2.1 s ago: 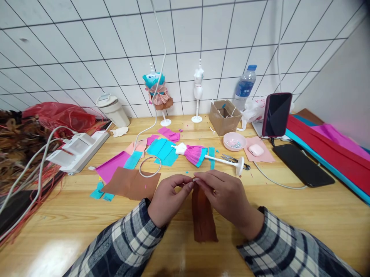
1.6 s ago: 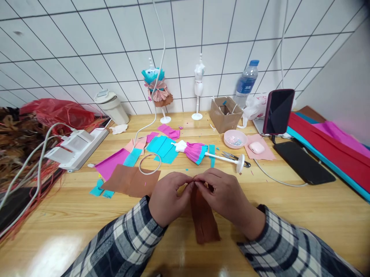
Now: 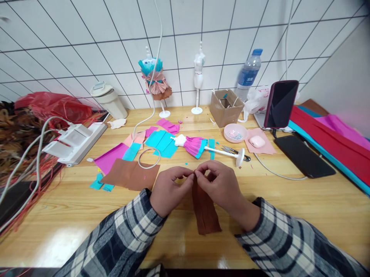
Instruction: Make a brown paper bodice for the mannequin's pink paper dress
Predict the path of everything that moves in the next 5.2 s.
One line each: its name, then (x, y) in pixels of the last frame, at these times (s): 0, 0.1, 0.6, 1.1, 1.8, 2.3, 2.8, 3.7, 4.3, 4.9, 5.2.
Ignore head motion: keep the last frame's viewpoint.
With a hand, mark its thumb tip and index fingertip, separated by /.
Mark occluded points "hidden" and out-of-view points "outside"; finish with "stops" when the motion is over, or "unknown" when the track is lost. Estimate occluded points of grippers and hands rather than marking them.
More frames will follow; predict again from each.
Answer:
narrow brown paper strip: (205, 206) (203, 201) (196, 181) (200, 189) (201, 199) (200, 197) (198, 197) (200, 195) (200, 198) stops
white tape backing strip: hidden (197, 168) (220, 163) (202, 165) hidden hidden hidden hidden (193, 174) stops
left hand: (193, 176)/(195, 178) (192, 172)/(193, 175) (183, 164)/(184, 165) (189, 168)/(188, 170) (192, 181)/(194, 183) (192, 179)/(190, 185) (192, 176)/(190, 183) (193, 176)/(194, 180) stops
right hand: (199, 173)/(198, 176) (200, 169)/(202, 172) (220, 157)/(225, 161) (202, 163)/(204, 168) (194, 175)/(199, 181) (195, 175)/(198, 176) (197, 179)/(193, 177) (198, 177)/(193, 176) (198, 177)/(195, 178) (196, 177)/(194, 178) (198, 177)/(196, 173)

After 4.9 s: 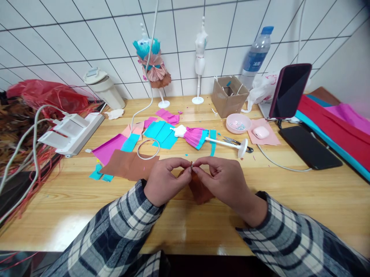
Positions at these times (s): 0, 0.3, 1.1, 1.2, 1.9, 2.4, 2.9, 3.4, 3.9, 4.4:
narrow brown paper strip: (199, 189) (199, 189) (202, 184) (205, 185) (197, 182) (196, 182) (197, 182) (200, 182) (200, 180) (199, 177)
white tape backing strip: (191, 165) (192, 163) (200, 160) (202, 159) (226, 86) (236, 91) hidden hidden hidden hidden
left hand: (191, 169)/(194, 171) (191, 168)/(193, 172) (193, 169)/(195, 170) (193, 170)/(196, 169) (190, 165)/(192, 167) (188, 161)/(192, 164) (189, 160)/(191, 162) (190, 159)/(193, 160) (191, 160)/(195, 159) (190, 160)/(192, 159)
right hand: (196, 168)/(194, 169) (198, 167)/(196, 164) (202, 160)/(205, 162) (205, 158)/(208, 158) (225, 89)/(227, 91) (237, 85)/(238, 84) (230, 95)/(226, 89) (192, 159)/(189, 155) (193, 156)/(191, 156) (200, 154)/(192, 148)

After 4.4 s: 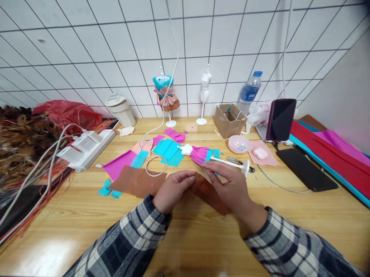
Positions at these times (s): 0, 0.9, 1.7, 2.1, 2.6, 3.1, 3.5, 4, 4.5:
narrow brown paper strip: (208, 195) (212, 207) (213, 211) (212, 207) (201, 217) (203, 216) (202, 215) (205, 216) (206, 219)
left hand: (200, 178)/(200, 177) (198, 185)/(191, 176) (200, 183)/(194, 175) (199, 183)/(195, 175) (196, 183)/(193, 184) (196, 183)/(194, 185) (195, 183)/(194, 184) (192, 184)/(193, 183) (190, 186)/(194, 187)
right hand: (209, 172)/(201, 167) (203, 181)/(197, 180) (201, 181)/(201, 181) (203, 176)/(204, 177) (209, 179)/(203, 172) (205, 181)/(202, 177) (204, 180)/(201, 175) (207, 183)/(205, 183) (207, 185)/(205, 186)

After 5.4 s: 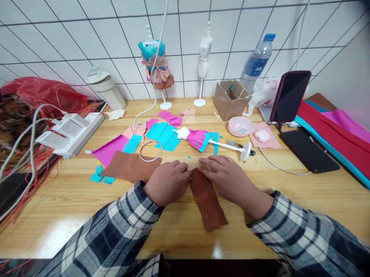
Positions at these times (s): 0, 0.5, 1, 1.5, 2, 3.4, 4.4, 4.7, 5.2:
narrow brown paper strip: (207, 199) (199, 196) (203, 200) (190, 184) (194, 187) (200, 206) (196, 186) (200, 189) (200, 189)
thin white tape roll: (150, 151) (150, 151) (150, 151) (150, 151) (150, 151) (150, 151) (151, 151) (149, 144) (191, 164)
left hand: (189, 178)/(188, 178) (186, 166)/(182, 162) (190, 168)/(187, 166) (195, 171)/(194, 158) (190, 191)/(189, 190) (193, 172)/(190, 173) (148, 161)/(151, 161) (154, 154)/(154, 153) (193, 177)/(195, 177)
right hand: (212, 176)/(199, 171) (211, 169)/(200, 165) (196, 167)/(195, 168) (204, 158)/(204, 159) (210, 174)/(200, 156) (201, 172)/(199, 173) (194, 196)/(197, 187) (201, 178)/(198, 174) (202, 178)/(204, 169)

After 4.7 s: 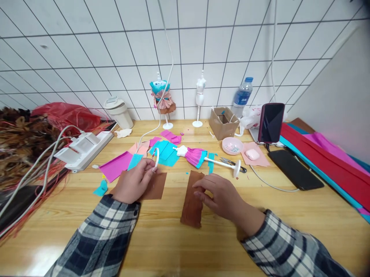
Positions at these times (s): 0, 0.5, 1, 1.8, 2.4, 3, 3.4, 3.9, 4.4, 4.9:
narrow brown paper strip: (193, 199) (193, 199) (193, 199) (193, 199) (193, 199) (193, 199) (193, 196) (188, 182) stops
thin white tape roll: (153, 160) (188, 178) (191, 177) (183, 177) (181, 182) (149, 166) (146, 169) stops
short piece of white tape: hidden hidden hidden (199, 182) (196, 187) (198, 191) (199, 194) (200, 197) (196, 201) (195, 201)
left hand: (157, 169)/(156, 168) (190, 191)/(192, 191) (188, 193)/(196, 192) (184, 185)/(186, 183) (185, 190)/(184, 194) (159, 172)/(155, 171) (174, 183)/(173, 179) (189, 197)/(189, 183) (191, 200)/(189, 184) (191, 201)/(189, 183)
right hand: (197, 192)/(195, 188) (197, 191)/(198, 182) (199, 190)/(202, 188) (206, 182)/(202, 183) (203, 185)/(202, 187) (207, 186)/(201, 164) (197, 192)/(188, 171) (203, 192)/(208, 196) (199, 196)/(201, 201) (198, 194)/(200, 199)

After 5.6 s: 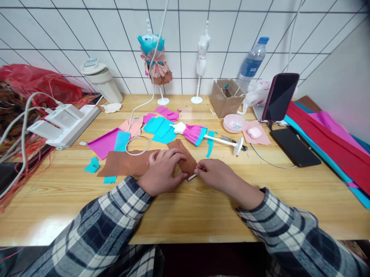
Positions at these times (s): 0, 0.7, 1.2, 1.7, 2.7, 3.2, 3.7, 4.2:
thin white tape roll: (138, 145) (138, 145) (138, 145) (138, 145) (138, 145) (140, 144) (143, 145) (195, 158)
left hand: (187, 174)/(186, 160) (192, 174)/(186, 160) (190, 176)/(186, 160) (190, 176)/(186, 160) (189, 176)/(185, 159) (143, 150)/(143, 148) (143, 146)/(141, 149) (180, 168)/(182, 166)
right hand: (197, 170)/(197, 175) (197, 171)/(197, 175) (196, 172)/(198, 175) (197, 172)/(198, 174) (198, 168)/(205, 160) (207, 166)/(199, 169) (205, 167)/(197, 168) (203, 160)/(202, 145)

